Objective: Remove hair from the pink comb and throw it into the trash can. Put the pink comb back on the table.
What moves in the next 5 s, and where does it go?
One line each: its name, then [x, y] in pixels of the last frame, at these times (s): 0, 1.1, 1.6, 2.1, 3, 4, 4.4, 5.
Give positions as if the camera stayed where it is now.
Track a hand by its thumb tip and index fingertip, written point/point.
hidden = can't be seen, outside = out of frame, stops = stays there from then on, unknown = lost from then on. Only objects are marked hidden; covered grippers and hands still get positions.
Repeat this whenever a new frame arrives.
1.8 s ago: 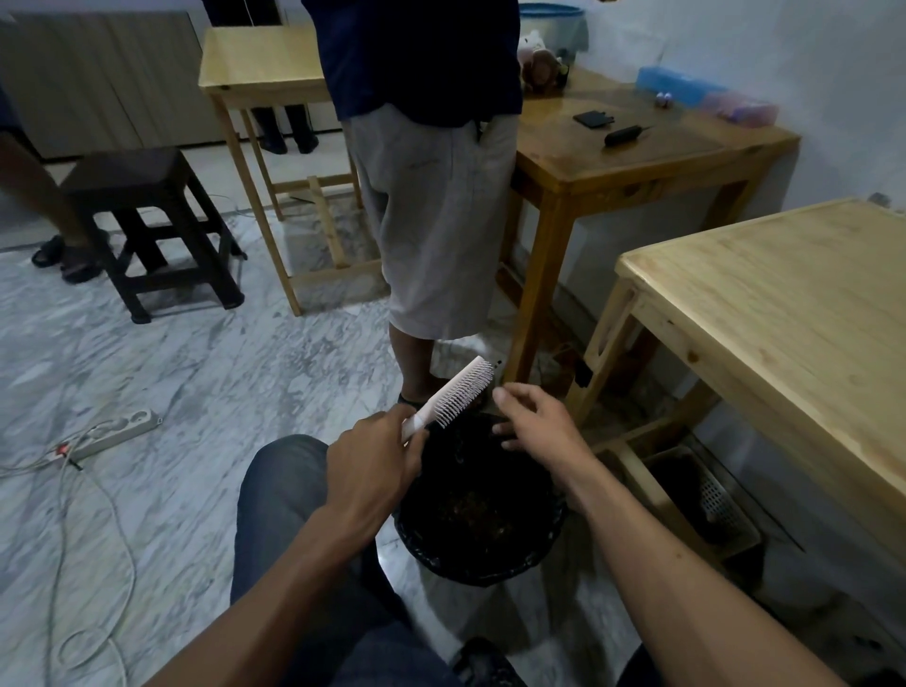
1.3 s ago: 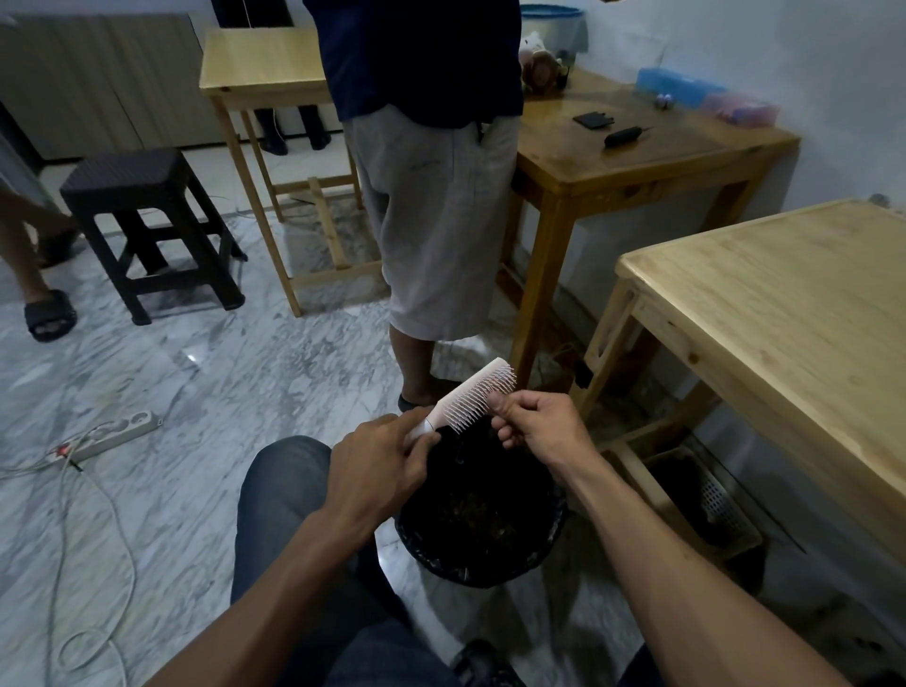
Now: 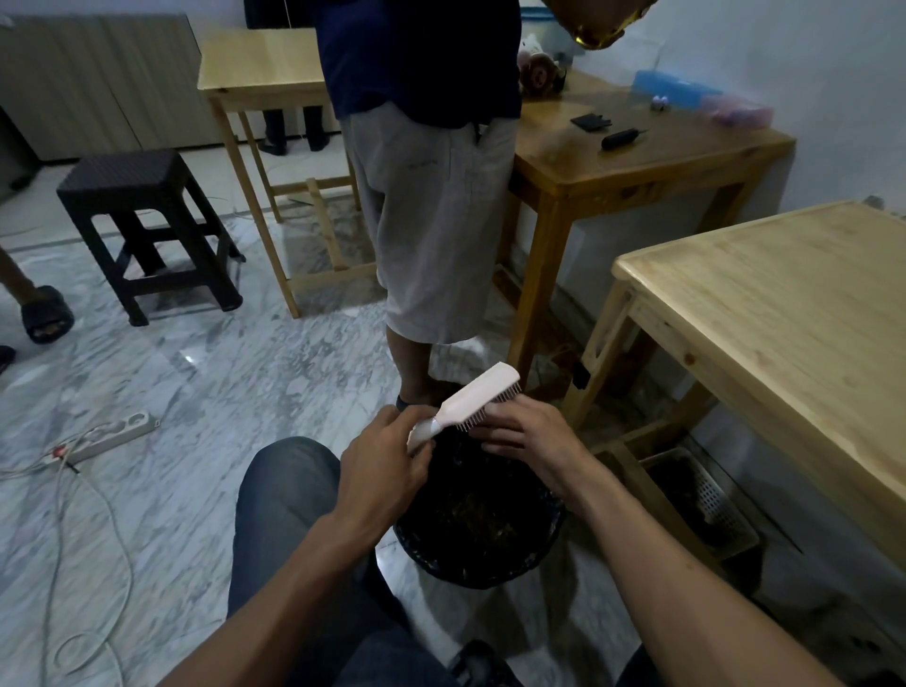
pink comb: [464, 404] [422, 408] [444, 408] [462, 406] [463, 406] [895, 286] outside outside
left hand: [432, 436]/[437, 409] [397, 433]/[399, 446] [414, 434]/[419, 439] [439, 434]/[441, 452] [445, 442]/[442, 458] outside/[899, 310] outside outside
right hand: [484, 408]/[476, 402] [543, 388]/[532, 394] [488, 425]/[490, 439] [482, 403]/[481, 426] [476, 391]/[477, 394] outside outside outside

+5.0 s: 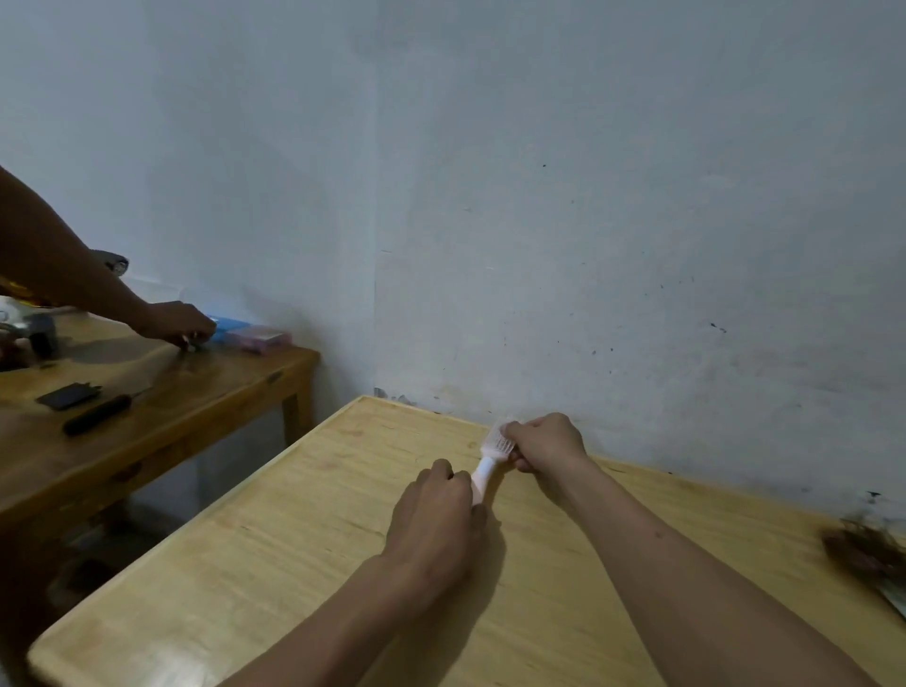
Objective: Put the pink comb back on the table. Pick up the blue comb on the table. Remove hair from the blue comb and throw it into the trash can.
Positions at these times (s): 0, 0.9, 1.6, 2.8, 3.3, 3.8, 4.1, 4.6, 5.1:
light blue comb: [893, 595] [893, 595] outside [466, 535] outside outside outside hidden outside
clump of brown hair: [866, 552] [866, 552] [868, 552] [503, 457] outside outside outside outside outside
left hand: [479, 490]/[468, 485] [521, 473]/[489, 444] outside [453, 565]/[441, 618] outside unknown
right hand: [507, 428]/[509, 447] [534, 414]/[544, 433] [857, 564]/outside [528, 366]/[542, 397] [142, 681]/outside outside outside outside outside

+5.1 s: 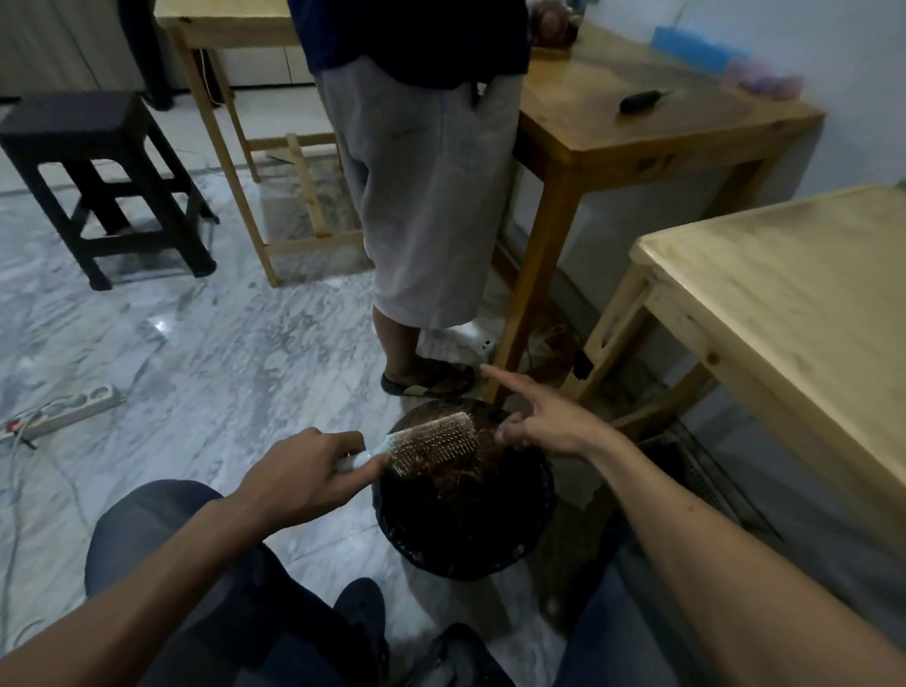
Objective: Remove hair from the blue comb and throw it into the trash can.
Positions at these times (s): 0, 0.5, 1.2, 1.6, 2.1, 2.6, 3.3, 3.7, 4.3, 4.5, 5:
light blue comb: [402, 448] [386, 389] [397, 367] [412, 388] [418, 389] [401, 375] [400, 374] [407, 349] [411, 365] [419, 368] [352, 334]
clump of brown hair: [446, 452] [415, 372] [421, 353] [443, 372] [450, 374] [434, 368] [424, 365] [425, 330] [433, 350] [441, 355] [356, 313]
left hand: [384, 457]/[340, 476] [364, 408]/[336, 447] [380, 382]/[351, 425] [396, 400]/[359, 442] [405, 398]/[380, 442] [388, 393]/[370, 425] [391, 398]/[372, 442] [401, 371]/[395, 417] [407, 383]/[384, 431] [415, 388]/[390, 438] [344, 348]/[336, 404]
right hand: [496, 437]/[475, 369] [530, 456]/[526, 467] [494, 447]/[492, 457] [470, 462]/[474, 394] [466, 425]/[462, 429] [502, 443]/[493, 452] [480, 463]/[483, 400] [479, 437]/[475, 443] [453, 412]/[459, 375] [458, 397]/[454, 399] [489, 478]/[493, 488]

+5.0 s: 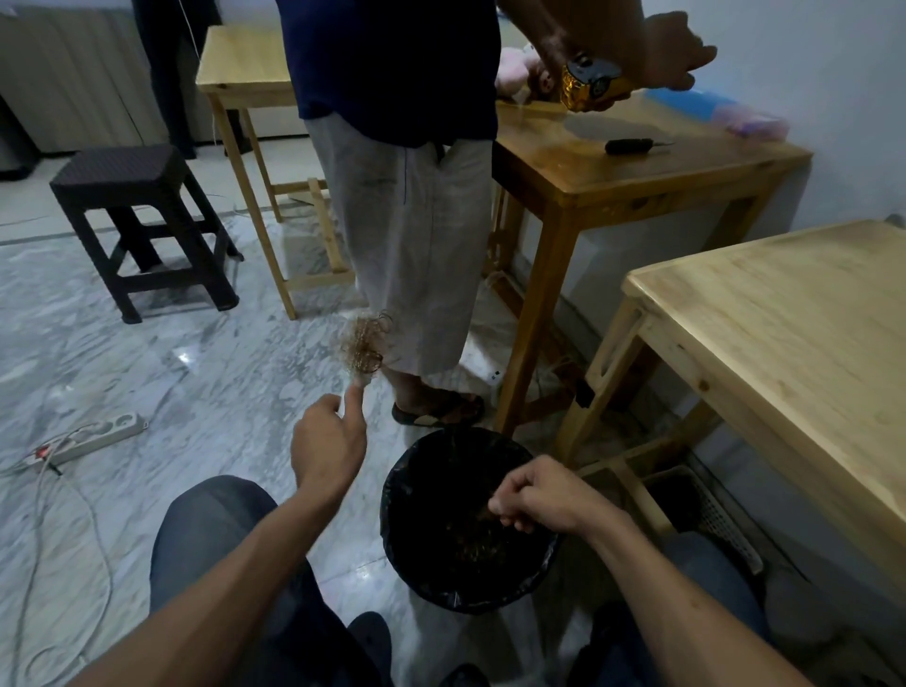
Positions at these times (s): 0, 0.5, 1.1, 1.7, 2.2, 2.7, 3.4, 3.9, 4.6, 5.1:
light blue comb: [362, 363] [416, 398] [403, 405] [446, 473] [411, 481] [427, 452] [415, 397] [401, 385] [420, 395] [414, 359]
clump of brown hair: [367, 343] [434, 390] [420, 395] [478, 469] [438, 477] [454, 448] [438, 394] [417, 375] [444, 383] [430, 345]
left hand: [355, 375]/[347, 429] [406, 426]/[380, 466] [390, 433]/[361, 475] [440, 483]/[410, 486] [404, 484]/[365, 502] [413, 459]/[377, 482] [405, 413]/[389, 447] [389, 401]/[370, 443] [413, 408]/[394, 444] [404, 379]/[396, 422]
right hand: [492, 504]/[496, 513] [480, 422]/[492, 405] [543, 456]/[538, 465] [469, 423]/[471, 428] [561, 385]/[554, 389] [459, 486]/[482, 416] [471, 483]/[485, 426] [494, 464]/[492, 478] [460, 469]/[458, 481] [517, 491]/[522, 493]

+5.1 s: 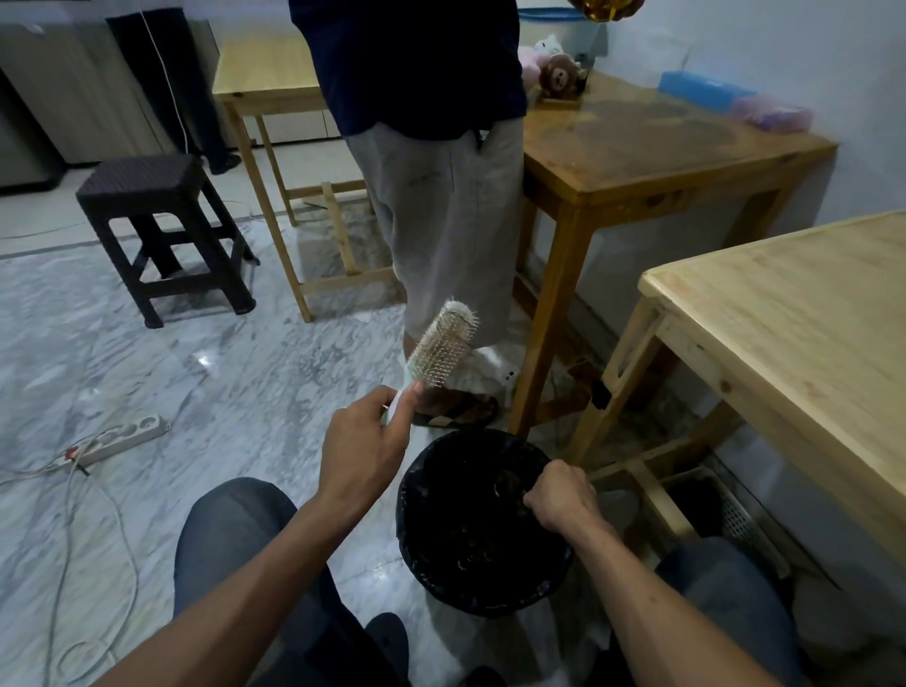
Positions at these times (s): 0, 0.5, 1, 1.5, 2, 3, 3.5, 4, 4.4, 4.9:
light blue comb: [428, 363] [436, 387] [443, 406] [404, 382] [454, 405] [411, 403] [432, 410] [439, 412] [431, 397] [442, 421]
clump of brown hair: [443, 348] [456, 377] [464, 397] [420, 366] [477, 387] hidden hidden hidden hidden hidden
left hand: [417, 383]/[410, 425] [426, 406]/[405, 449] [433, 425]/[415, 455] [399, 398]/[385, 449] [447, 424]/[427, 459] [404, 421]/[386, 465] [426, 428]/[405, 459] [433, 435]/[408, 452] [425, 424]/[399, 446] [431, 444]/[397, 467]
right hand: [532, 493]/[537, 496] [475, 421]/[470, 421] [478, 410]/[474, 410] [507, 491]/[507, 501] [470, 437]/[473, 396] [499, 439]/[492, 443] [474, 447]/[485, 408] [489, 437]/[484, 443] [491, 454]/[497, 415] [500, 413]/[495, 425]

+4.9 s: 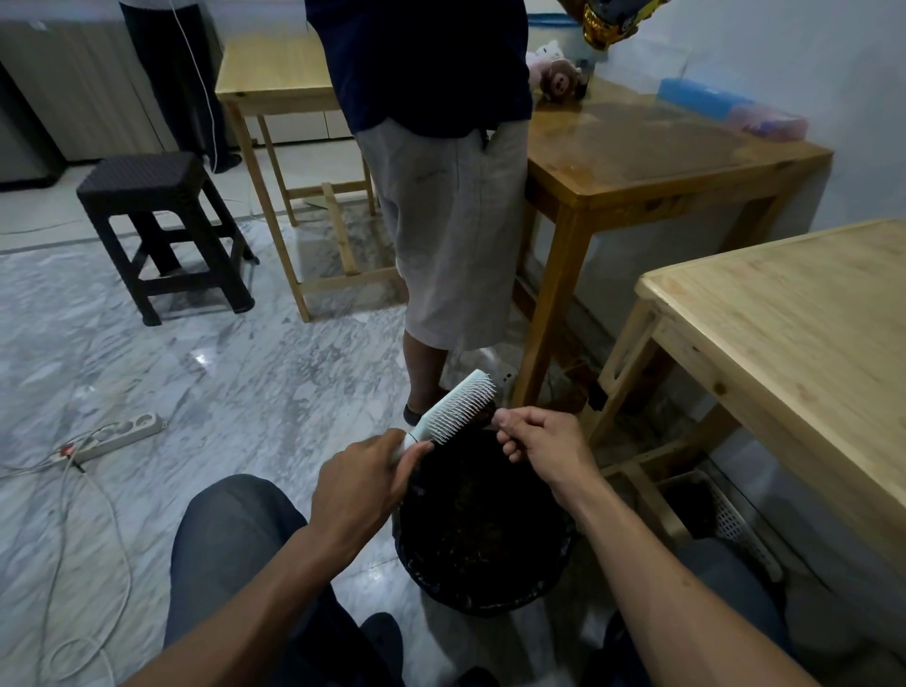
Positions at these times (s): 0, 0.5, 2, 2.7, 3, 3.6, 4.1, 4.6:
light blue comb: [440, 421] [441, 426] [454, 429] [449, 421] [453, 430] [446, 420] [447, 429] [456, 430]
left hand: [429, 443]/[394, 466] [429, 447]/[399, 461] [436, 455]/[414, 465] [439, 447]/[434, 463] [434, 448]/[434, 491] [427, 431]/[435, 475] [426, 438]/[433, 488] [446, 460]/[431, 454]
right hand: [498, 413]/[492, 425] [471, 425]/[488, 391] [477, 422]/[477, 433] [465, 440]/[489, 383] [471, 437]/[468, 441] [474, 469]/[488, 394] [497, 445]/[489, 450] [486, 431]/[485, 405]

